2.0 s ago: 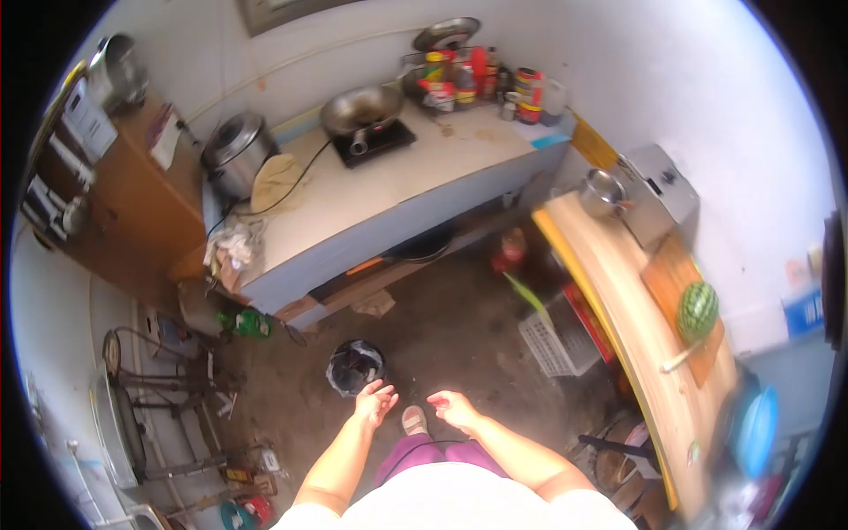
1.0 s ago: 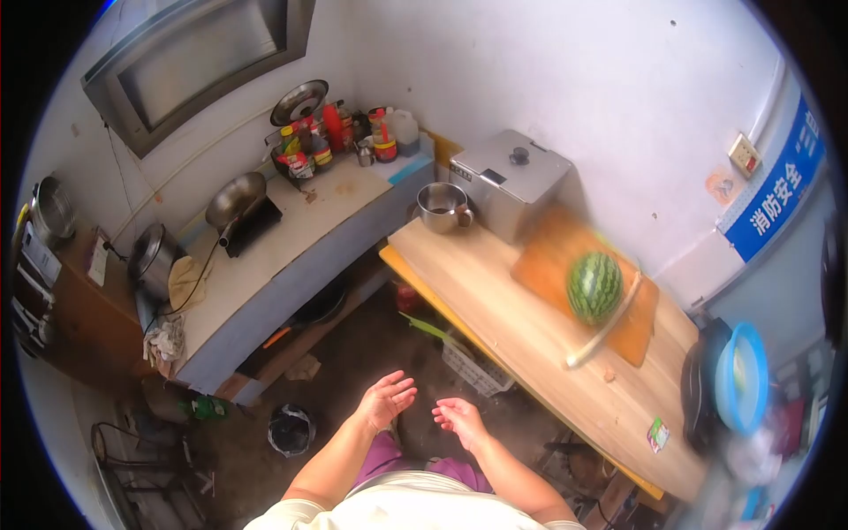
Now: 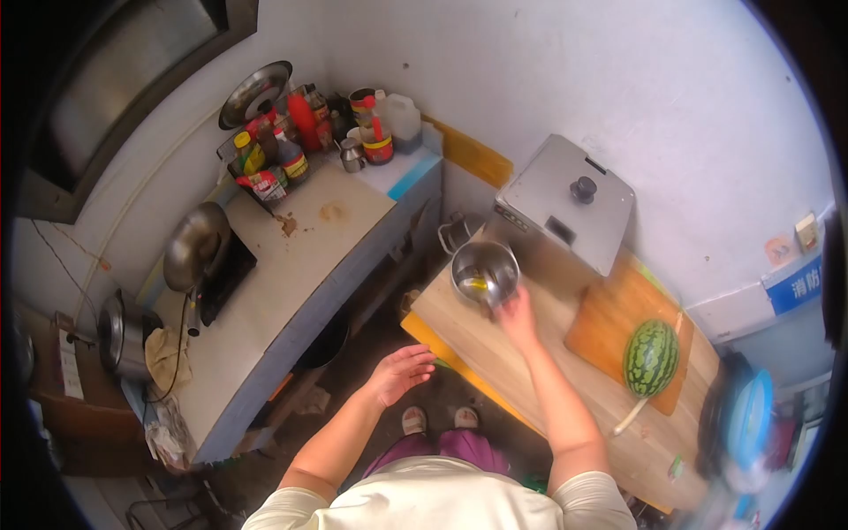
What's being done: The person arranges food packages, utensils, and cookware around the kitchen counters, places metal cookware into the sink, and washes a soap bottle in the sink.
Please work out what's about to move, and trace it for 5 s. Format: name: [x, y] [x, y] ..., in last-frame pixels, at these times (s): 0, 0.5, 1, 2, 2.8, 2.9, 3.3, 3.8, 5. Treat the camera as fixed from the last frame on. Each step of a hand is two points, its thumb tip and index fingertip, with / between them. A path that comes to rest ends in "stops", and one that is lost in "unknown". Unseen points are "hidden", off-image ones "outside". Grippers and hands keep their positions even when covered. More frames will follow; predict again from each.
small steel pot with handle: [484, 273] [488, 299] [434, 383] outside hidden hidden outside outside [292, 505]
shiny steel scoop: hidden hidden [446, 378] outside hidden hidden outside outside [325, 498]
left hand: [419, 357]/[426, 348] [502, 351]/[501, 340] [437, 424]/[443, 421] outside unknown
right hand: [493, 307]/[511, 285] [484, 352]/[480, 332] [513, 354]/[505, 357] outside unknown

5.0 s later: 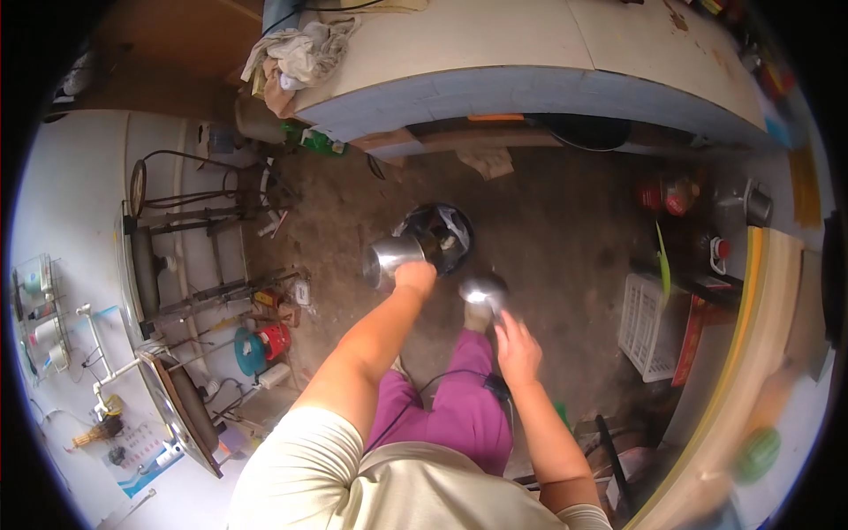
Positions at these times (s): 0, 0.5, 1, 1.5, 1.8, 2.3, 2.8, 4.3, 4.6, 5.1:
small steel pot with handle: [396, 258] [392, 267] [384, 284] [369, 278] [368, 274] [345, 286] [277, 338] [174, 424] stops
shiny steel scoop: [484, 294] [458, 284] [381, 280] [388, 276] [397, 266] [365, 287] [276, 366] hidden hidden hidden
left hand: [424, 278]/[423, 277] [382, 284]/[377, 278] [355, 310]/[348, 310] [349, 303]/[341, 304] [352, 300]/[346, 300] [342, 323]/[338, 323] [264, 374]/[269, 378] [172, 434]/[170, 437] [192, 454]/[185, 451] [218, 465]/[207, 459]
right hand: [497, 328]/[504, 313] [477, 318]/[480, 301] [396, 308]/[381, 296] [415, 302]/[402, 289] [425, 300]/[410, 286] [383, 312]/[369, 300] [269, 362]/[274, 356] [161, 410]/[167, 412] [177, 421]/[179, 421] [204, 444]/[207, 438]

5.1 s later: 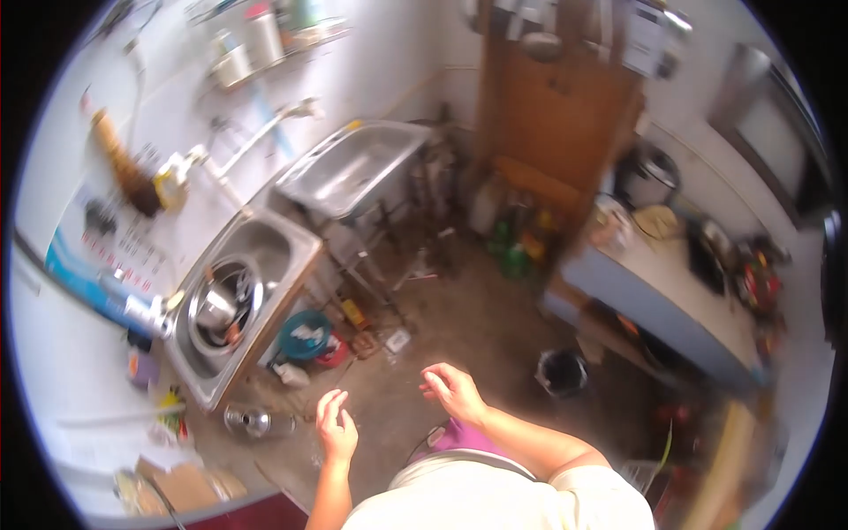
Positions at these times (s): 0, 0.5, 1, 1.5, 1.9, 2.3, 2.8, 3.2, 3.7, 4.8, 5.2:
left hand: [344, 414]/[344, 395] [526, 416]/[549, 404] [683, 445]/[695, 439] [714, 400]/[722, 398] [734, 336]/[740, 337] [738, 337]/[744, 337] [751, 349]/[756, 348] [746, 330]/[751, 328] [727, 298]/[733, 296] [747, 294]/[750, 291] [736, 279]/[738, 269]
right hand: [427, 376]/[424, 374] [591, 433]/[590, 429] [683, 476]/[683, 471] [707, 444]/[705, 441] [727, 385]/[730, 382] [736, 379]/[735, 378] [747, 384]/[746, 383] [746, 362]/[744, 361] [738, 325]/[737, 324] [763, 276]/[761, 275] [746, 283]/[743, 281]

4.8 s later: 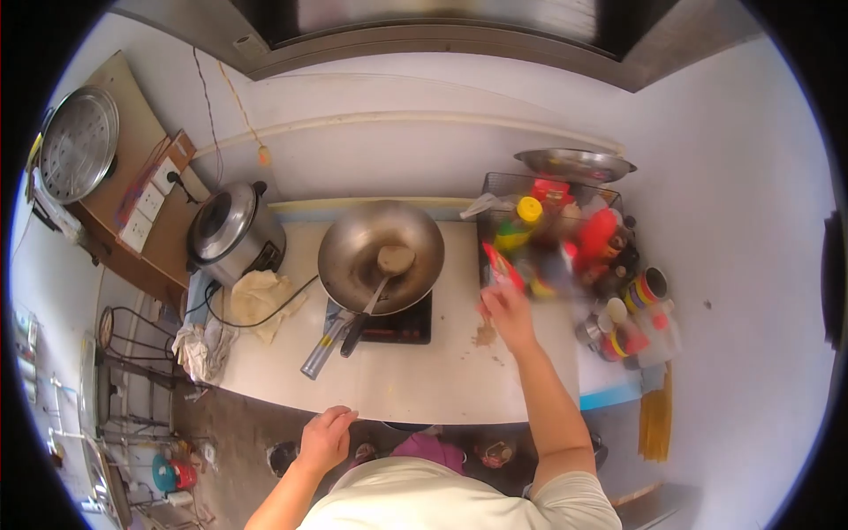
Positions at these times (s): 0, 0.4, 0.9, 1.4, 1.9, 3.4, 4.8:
steel wok: [380, 257] [380, 257] [377, 258] [389, 316] [475, 383] [365, 430] [365, 430]
black-handled ladle: [387, 272] [387, 272] [387, 272] [398, 328] [474, 393] [360, 442] hidden
crumpled white and pink rag: [201, 350] [201, 350] [201, 350] [201, 350] [201, 350] [201, 350] [216, 320]
left hand: [344, 427]/[355, 415] [325, 391]/[324, 367] [349, 357]/[343, 348] [345, 427]/[343, 414] [382, 442]/[386, 429] [237, 447]/[235, 437] [241, 479]/[241, 474]
right hand: [485, 297]/[483, 292] [431, 334]/[429, 328] [422, 385]/[419, 381] [451, 399]/[444, 401] [552, 427]/[544, 420] [272, 415]/[273, 412] [225, 346]/[220, 346]

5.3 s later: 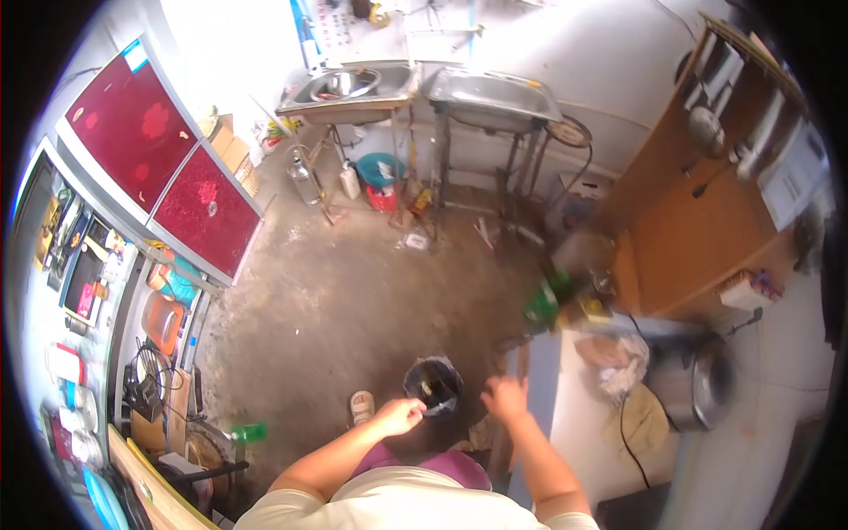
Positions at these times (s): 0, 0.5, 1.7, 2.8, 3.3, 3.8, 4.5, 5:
yellow-rimmed mesh strainer: [379, 16] [379, 16] [379, 16] [381, 13] [386, 12] [382, 13] [384, 7] [368, 48]
left hand: [420, 416]/[423, 409] [298, 398]/[299, 392] [287, 101]/[291, 100] [315, 66]/[319, 65] [312, 72]/[316, 72] [309, 75]/[313, 75] [305, 84]/[309, 84] [306, 82]/[310, 83]
right hand: [483, 397]/[490, 385] [338, 359]/[341, 351] [313, 99]/[313, 98] [370, 14]/[372, 7] [380, 5]/[384, 5] outside/[379, 2] [374, 2]/[374, 0] [369, 32]/[373, 33]

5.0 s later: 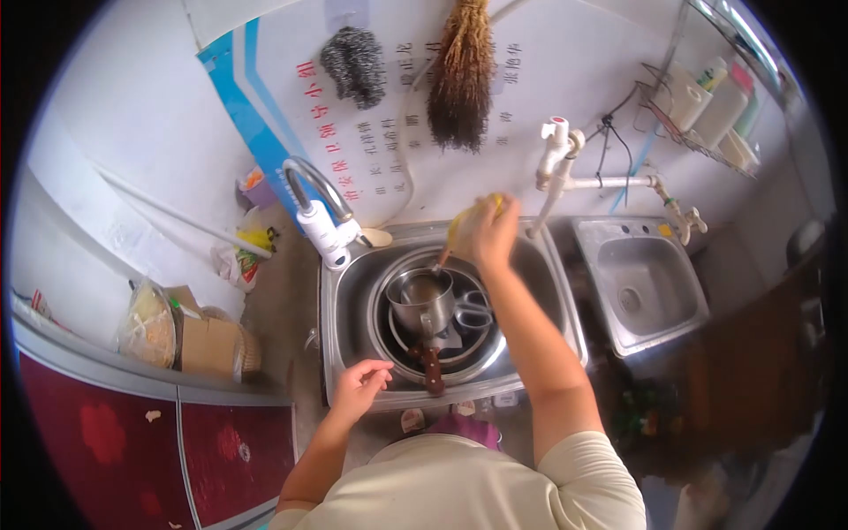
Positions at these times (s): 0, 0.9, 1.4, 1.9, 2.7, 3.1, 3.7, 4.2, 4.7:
yellow-rimmed mesh strainer: [474, 225] [578, 427] [662, 463] [684, 421] [652, 412] [639, 414] [633, 418] stops
slim green plastic bottle: hidden hidden hidden [644, 391] [644, 391] [645, 387] [638, 389] [618, 409] [622, 408]
left hand: [385, 372]/[392, 366] [541, 409]/[543, 402] [643, 451]/[641, 447] [669, 423]/[670, 415] [645, 415]/[642, 408] [636, 415]/[633, 410] [630, 418]/[628, 414] stops
right hand: [492, 200]/[495, 196] [563, 420]/[578, 400] [634, 470]/[637, 462] [665, 450]/[661, 450] [648, 410]/[648, 410] [653, 385]/[653, 391] [639, 391]/[637, 395] [615, 420]/[620, 421] [643, 420]/[644, 422]

